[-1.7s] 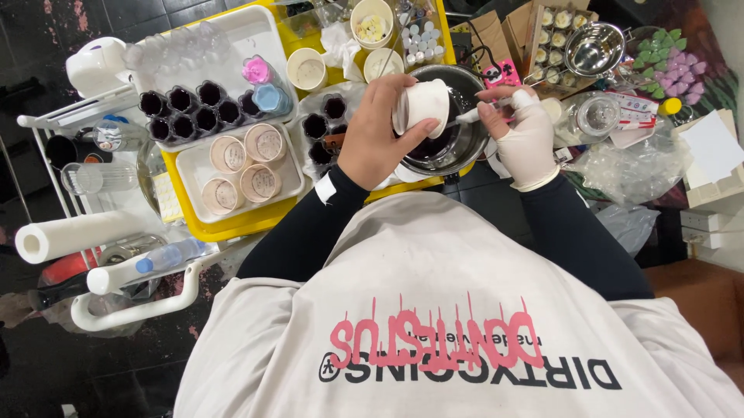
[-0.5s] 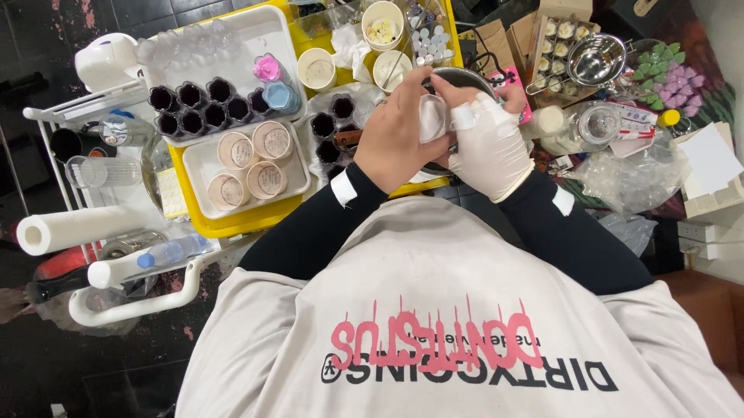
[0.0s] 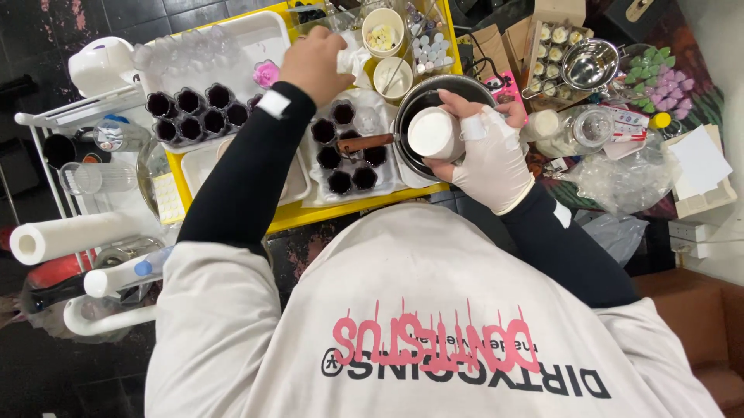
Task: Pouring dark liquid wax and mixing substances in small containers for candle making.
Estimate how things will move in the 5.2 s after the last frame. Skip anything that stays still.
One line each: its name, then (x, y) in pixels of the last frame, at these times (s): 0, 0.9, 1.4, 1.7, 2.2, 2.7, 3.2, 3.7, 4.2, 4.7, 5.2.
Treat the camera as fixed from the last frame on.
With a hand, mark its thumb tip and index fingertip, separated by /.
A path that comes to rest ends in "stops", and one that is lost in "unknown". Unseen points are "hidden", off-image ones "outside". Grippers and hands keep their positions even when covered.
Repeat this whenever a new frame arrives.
white paper cup with purple wax inside: (435, 132) (449, 131) (448, 130) (445, 130) (440, 135) (436, 139) (430, 142) (419, 145) (422, 142) (418, 143) (416, 140)
crumpled white tissue: (352, 58) (357, 41) (288, 92) (321, 120) (359, 136) (371, 132) (423, 104) (420, 102) (427, 102) (429, 106) (438, 106)
left hand: (354, 76)/(339, 42) (358, 45)/(349, 42) (312, 73)/(293, 100) (291, 88)/(321, 122) (377, 138)/(357, 133) (369, 114)/(369, 130) (405, 132)/(407, 102) (436, 181)/(413, 109) (434, 168)/(414, 113) (432, 170)/(401, 112) (439, 167)/(396, 114)
right hand: (430, 165)/(442, 96) (439, 164)/(460, 95) (439, 165)/(458, 89) (437, 163)/(455, 87) (429, 169)/(445, 93) (428, 174)/(439, 99) (429, 179)/(441, 94) (416, 181)/(439, 88) (421, 175)/(449, 77) (426, 129)/(428, 92) (437, 120)/(447, 107)

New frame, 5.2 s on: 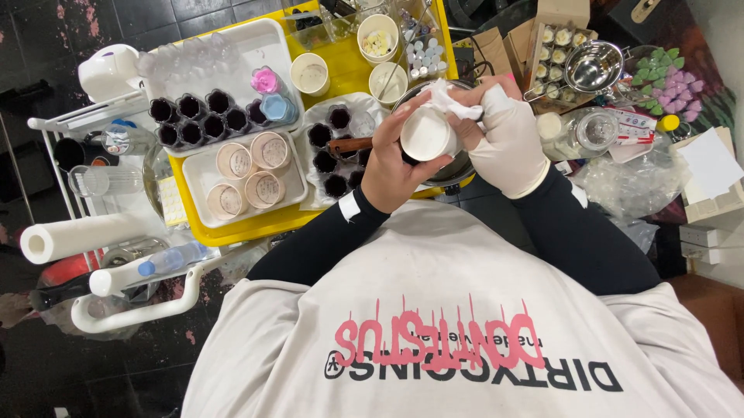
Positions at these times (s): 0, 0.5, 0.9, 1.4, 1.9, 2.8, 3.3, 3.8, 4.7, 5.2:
white paper cup with purple wax inside: (428, 135) (424, 137) (418, 132) (420, 130) (430, 134) (426, 134) (427, 127) (419, 136) (405, 122) (431, 137)
white-handled metal spatula: hidden hidden hidden (475, 129) (475, 129) (475, 129) (475, 129) (469, 133) (457, 152) (467, 167)
crumpled white tissue: (451, 101) (455, 118) (456, 137) (476, 162) (425, 67) (340, 60) (354, 70) stops
left hand: (451, 162)/(409, 108) (446, 172)/(401, 115) (441, 167)/(395, 112) (440, 167)/(393, 106) (446, 159)/(420, 113) (442, 156)/(426, 106) (434, 146)/(434, 107) (419, 135)/(423, 118) (395, 99)/(405, 98) (429, 119)/(435, 121)
right hand: (450, 115)/(459, 101) (453, 144)/(468, 145) (474, 165)/(469, 168) (487, 187)/(486, 176) (467, 34)/(476, 16) (353, 47)/(334, 41) (483, 88)/(485, 59) (462, 139)/(489, 125) (464, 168)/(457, 159) (474, 191)/(468, 178)

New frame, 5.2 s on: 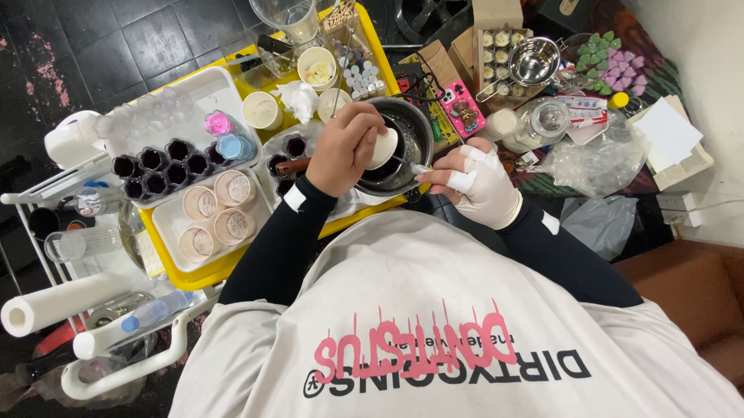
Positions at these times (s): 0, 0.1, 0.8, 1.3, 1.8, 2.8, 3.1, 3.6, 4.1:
white paper cup with purple wax inside: (379, 145) (379, 144) (365, 136) (365, 137) (363, 134) (372, 139) (369, 138) (365, 135) (364, 133)
white-handled metal spatula: (416, 168) (417, 171) (417, 129) (408, 123) (403, 123) (410, 127) (412, 134) (418, 171) (435, 181)
left hand: (373, 129)/(380, 130) (373, 129)/(380, 129) (353, 116)/(363, 115) (354, 118)/(362, 116) (351, 115)/(359, 114) (362, 121)/(369, 119) (358, 119)/(366, 117) (353, 118)/(361, 116) (352, 112)/(360, 110)
right hand: (430, 190)/(421, 179) (430, 189)/(420, 179) (431, 115)/(425, 122) (418, 99)/(416, 113) (413, 101)/(410, 113) (419, 110)/(417, 118) (425, 119)/(420, 123) (433, 195)/(422, 185) (455, 208)/(442, 195)

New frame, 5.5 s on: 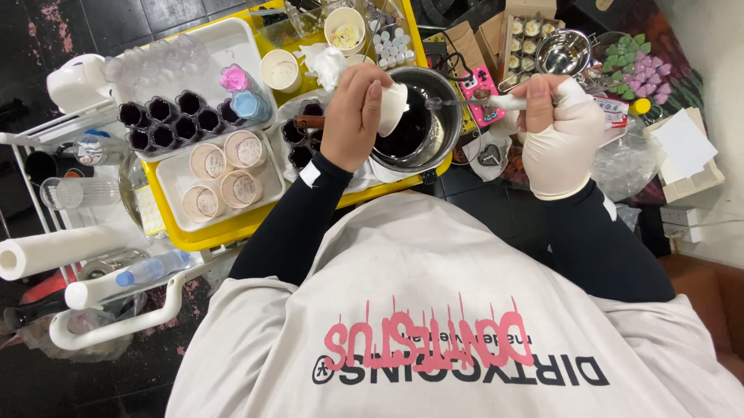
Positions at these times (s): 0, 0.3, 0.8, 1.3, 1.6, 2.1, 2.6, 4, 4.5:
white paper cup with purple wax inside: (389, 107) (378, 97) (377, 94) (384, 101) (387, 104) (398, 111) (400, 116) (408, 138) (426, 136)
white-handled metal spatula: (494, 102) (477, 112) (450, 141) (446, 132) (447, 140) (461, 125) (484, 149) (467, 160) (498, 138)
left hand: (377, 83)/(385, 83) (353, 66)/(374, 70) (341, 53)/(372, 63) (350, 54)/(378, 72) (352, 59)/(383, 75) (364, 66)/(391, 79) (371, 68)/(400, 84) (384, 91)/(410, 111) (404, 88)/(426, 107)
right hand: (536, 82)/(520, 93) (516, 122)/(502, 124) (454, 185)/(456, 163) (446, 166)/(448, 147) (455, 164)/(456, 157) (476, 140)/(477, 140) (517, 169)/(506, 166) (466, 194)/(476, 181) (532, 141)/(522, 151)

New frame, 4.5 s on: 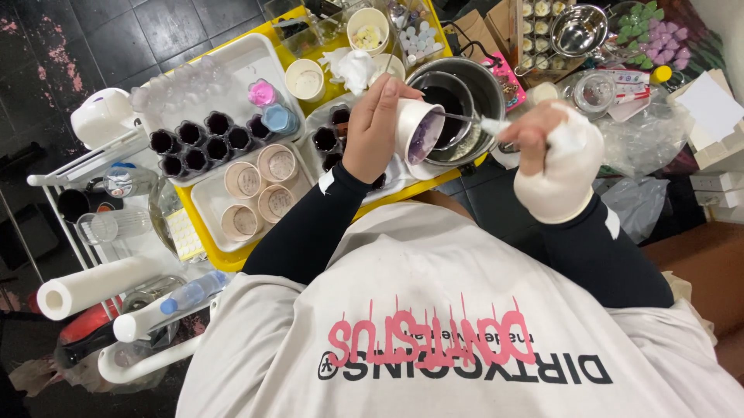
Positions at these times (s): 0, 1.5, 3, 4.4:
white paper cup with purple wax inside: (417, 130) (385, 119) (408, 122) (381, 112)
white-handled metal spatula: (486, 124) (442, 132) (444, 152) (435, 120)
left hand: (389, 84)/(414, 100) (356, 77)/(378, 90) (415, 100)/(403, 99) (373, 85)/(369, 78)
right hand: (519, 124)/(513, 135) (445, 142)/(442, 121) (440, 156)/(445, 154) (446, 101)/(443, 106)

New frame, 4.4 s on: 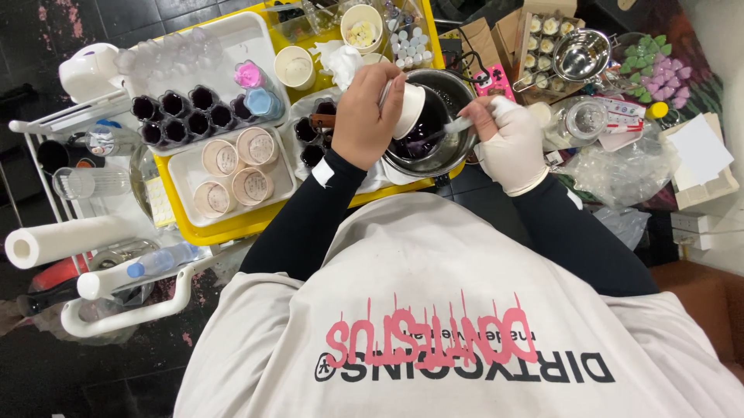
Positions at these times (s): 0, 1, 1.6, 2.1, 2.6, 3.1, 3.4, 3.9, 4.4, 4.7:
white-handled metal spatula: (456, 125) (448, 114) (453, 105) (452, 113) (465, 120) (478, 124) (435, 153) (422, 177) (443, 141) (455, 119)
left hand: (401, 81)/(398, 74) (395, 82)/(394, 77) (395, 82)/(394, 76) (395, 82)/(393, 75) (388, 77)/(391, 74) (382, 66)/(394, 76) (377, 63)/(396, 80) (389, 65)/(404, 89) (381, 66)/(400, 88) (369, 61)/(393, 83)
right hand: (470, 108)/(465, 113) (459, 93)/(456, 98) (465, 89)/(459, 92) (465, 95)/(460, 100) (485, 124)/(485, 123) (514, 145)/(508, 138) (454, 182)/(449, 177) (456, 199)/(442, 203) (457, 172)/(454, 166) (483, 130)/(479, 134)

